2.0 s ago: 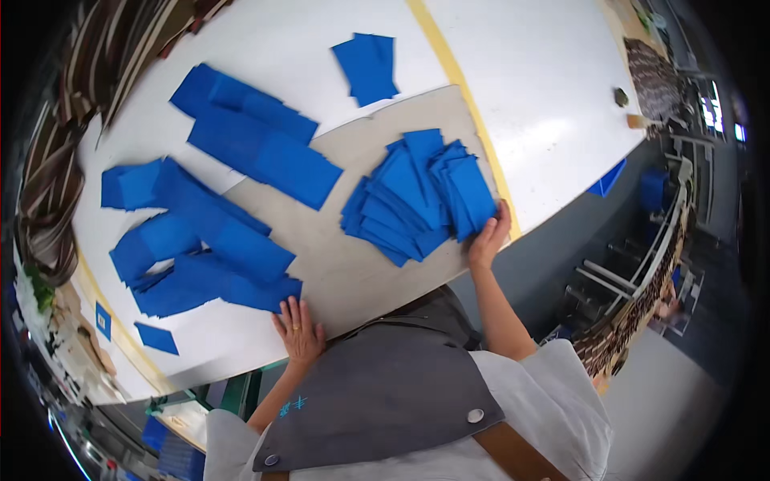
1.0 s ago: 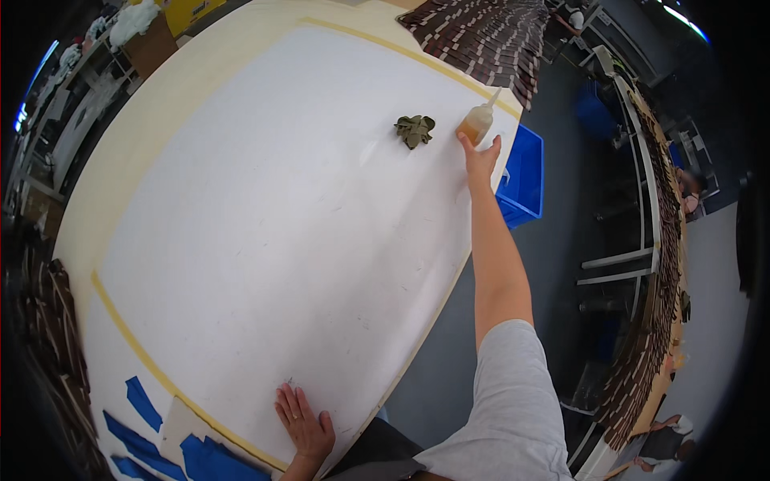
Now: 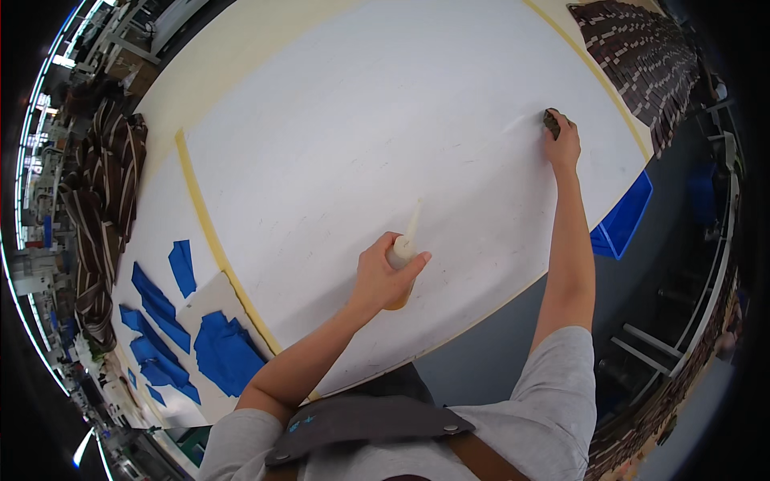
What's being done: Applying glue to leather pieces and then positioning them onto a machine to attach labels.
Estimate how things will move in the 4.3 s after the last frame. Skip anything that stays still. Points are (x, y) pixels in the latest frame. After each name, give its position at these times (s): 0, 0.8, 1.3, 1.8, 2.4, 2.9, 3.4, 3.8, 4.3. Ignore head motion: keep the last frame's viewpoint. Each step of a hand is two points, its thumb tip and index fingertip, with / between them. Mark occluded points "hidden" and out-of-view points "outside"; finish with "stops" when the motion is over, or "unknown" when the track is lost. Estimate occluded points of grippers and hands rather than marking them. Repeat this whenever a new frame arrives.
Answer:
glue squeeze bottle: (399, 267) (333, 307) (293, 380) (248, 370) (206, 323) (262, 285) (298, 284) (268, 266) (245, 254)
crumpled olive rag: (551, 121) (342, 238) (297, 275) (437, 178) (400, 204) stops
blue leather piece: (185, 256) (185, 256) (185, 256) (185, 256) (185, 256) (196, 260) (202, 252) (227, 265) (227, 266)
left hand: (426, 255)/(409, 249) (365, 293)/(347, 288) (309, 339)/(344, 343) (260, 336)/(268, 328) (190, 284)/(190, 271) (189, 253)/(191, 248) (194, 251)/(197, 248) (222, 271)/(215, 256) (219, 266)/(218, 257)
right hand: (539, 127)/(551, 109) (389, 231)/(349, 212) (314, 257)/(307, 239) (440, 178)/(441, 147) (219, 332)/(212, 300) (256, 298)/(274, 265) (289, 316)/(303, 259) (261, 278)/(290, 241) (244, 265)/(266, 228)

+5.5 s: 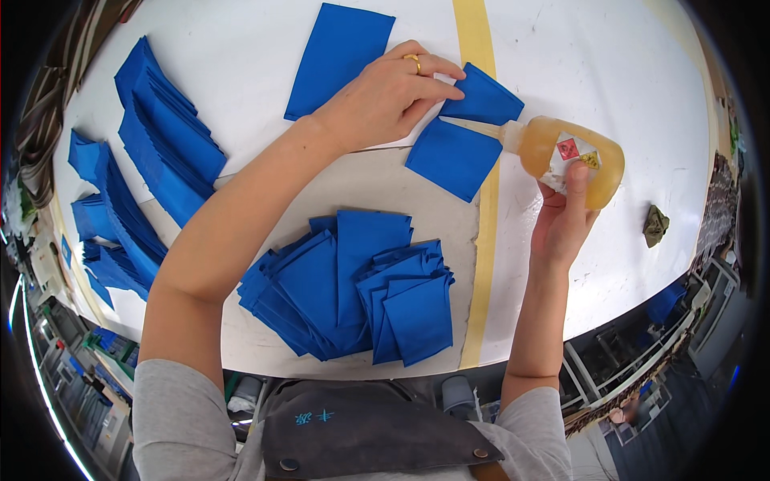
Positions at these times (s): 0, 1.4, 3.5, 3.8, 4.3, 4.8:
glue squeeze bottle: (569, 159) (547, 167) (580, 172) (584, 166) (546, 111) (445, 61)
blue leather piece: (466, 132) (464, 133) (414, 155) stops
blue leather piece: (337, 60) (337, 60) (351, 70) (348, 69) (348, 64) (350, 76)
left hand: (428, 95)/(455, 100) (435, 94)/(456, 96) (313, 26)/(327, 8) (271, 35)/(281, 16) (285, 48)/(282, 48) (287, 51)/(289, 64)
right hand: (576, 161)/(578, 142) (555, 165)/(553, 148) (608, 191)/(579, 150) (612, 189)/(584, 144) (575, 120)/(544, 90) (451, 48)/(458, 43)

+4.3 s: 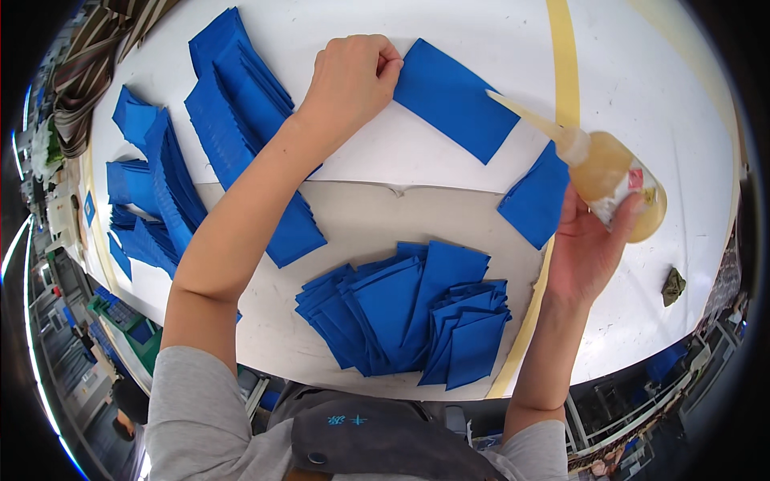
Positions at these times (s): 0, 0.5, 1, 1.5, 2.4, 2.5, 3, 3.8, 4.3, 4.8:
glue squeeze bottle: (615, 184) (551, 128) (535, 114) (528, 116) (530, 120) (529, 118) (530, 129) (592, 137) (632, 277) (650, 243)
blue leather piece: (455, 100) (456, 112) (454, 108) (449, 106) (451, 108) (451, 107) (454, 108) (467, 89) (489, 97) (445, 109)
left hand: (392, 65)/(387, 64) (397, 70)/(393, 83) (397, 68)/(390, 85) (400, 67)/(393, 82) (400, 70)/(392, 81) (400, 70)/(392, 81) (405, 70)/(394, 81) (472, 114)/(455, 113) (462, 92)/(459, 91) (337, 365)/(336, 357)
right hand: (638, 200)/(613, 163) (571, 126)/(561, 111) (545, 106)/(542, 96) (531, 107)/(531, 100) (524, 117)/(538, 103) (523, 114)/(541, 102) (518, 128)/(538, 109) (627, 150)/(593, 123) (630, 270)/(629, 253) (639, 222)/(643, 212)

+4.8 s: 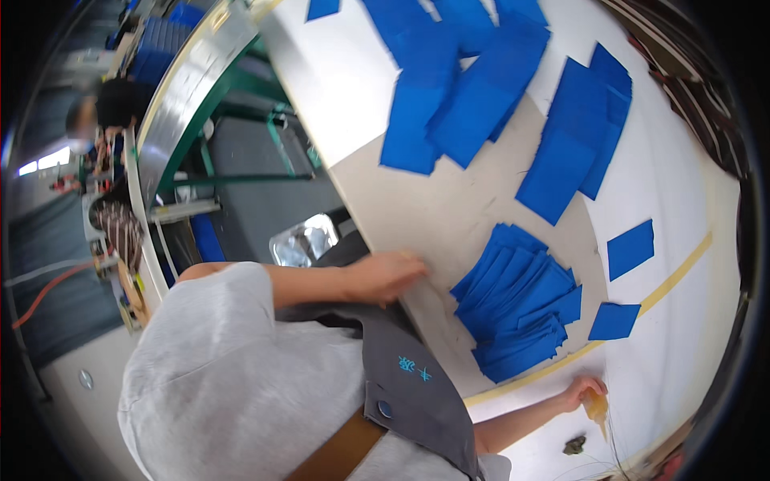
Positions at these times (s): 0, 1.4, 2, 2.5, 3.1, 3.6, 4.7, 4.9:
stack of blue leather pieces: (419, 108) (419, 108) (419, 108) (429, 103) (416, 117) (418, 120) (178, 113) (176, 116)
left hand: (410, 280)/(423, 276) (318, 53)/(324, 40) (287, 32)/(301, 21) (402, 79)/(414, 47) (386, 74)/(409, 43) (409, 98)/(422, 75) (159, 113)/(171, 107) (177, 131)/(168, 135)
right hand: (594, 394)/(603, 390) (361, 20)/(376, 10) (352, 31)/(367, 1) (448, 84)/(475, 73) (432, 106)/(433, 87) (433, 82)/(453, 69) (431, 62)/(445, 42) (288, 36)/(286, 18)

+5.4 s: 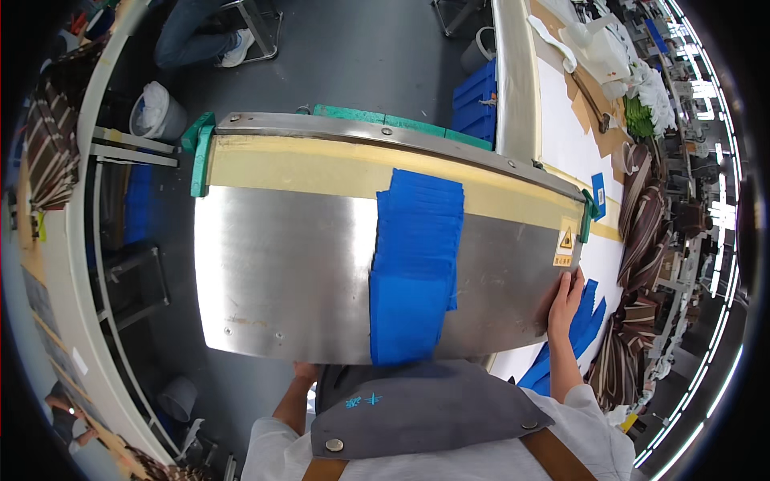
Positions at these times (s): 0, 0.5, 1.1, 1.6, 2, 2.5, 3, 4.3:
stack of blue leather pieces: (415, 267) (415, 267) (415, 267) (402, 262) (311, 251) (350, 274) (344, 270) (329, 274)
left hand: (320, 354)/(313, 344) (341, 269)/(334, 261) (306, 275)/(299, 268) (305, 332)/(315, 315) (305, 253)/(278, 235) (377, 285)/(354, 274) (358, 284)/(341, 281) (452, 221)/(460, 176)
right hand: (568, 274)/(575, 265) (566, 278)/(574, 269) (561, 273)/(578, 261) (400, 239)/(421, 189) (314, 220)/(316, 185) (396, 281)/(388, 261) (387, 287)/(384, 280) (475, 230)/(498, 185)

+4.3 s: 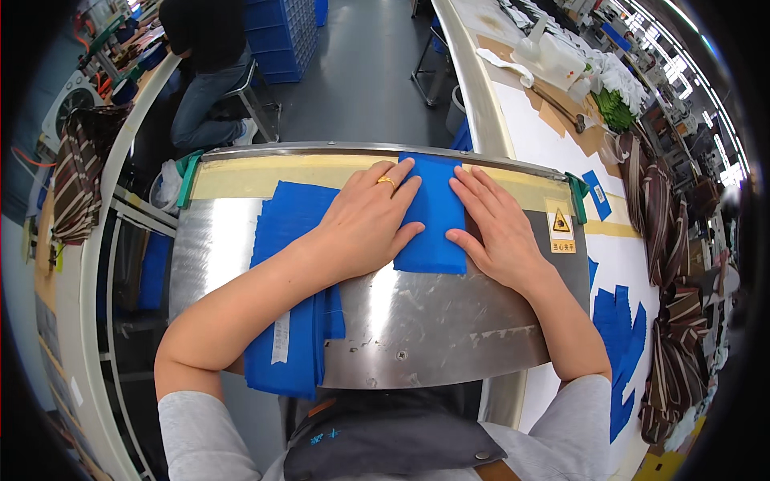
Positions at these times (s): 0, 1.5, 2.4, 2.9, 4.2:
blue leather piece: (431, 216) (434, 234) (446, 212) (444, 214) (444, 185)
left hand: (416, 225)/(413, 179) (405, 260)/(444, 252) (430, 241)/(418, 178) (424, 240)/(413, 178) (413, 215)/(404, 168)
right hand: (447, 234)/(458, 182) (459, 234)/(452, 204) (472, 214)/(469, 179) (464, 218)/(468, 180) (466, 226)/(476, 180)

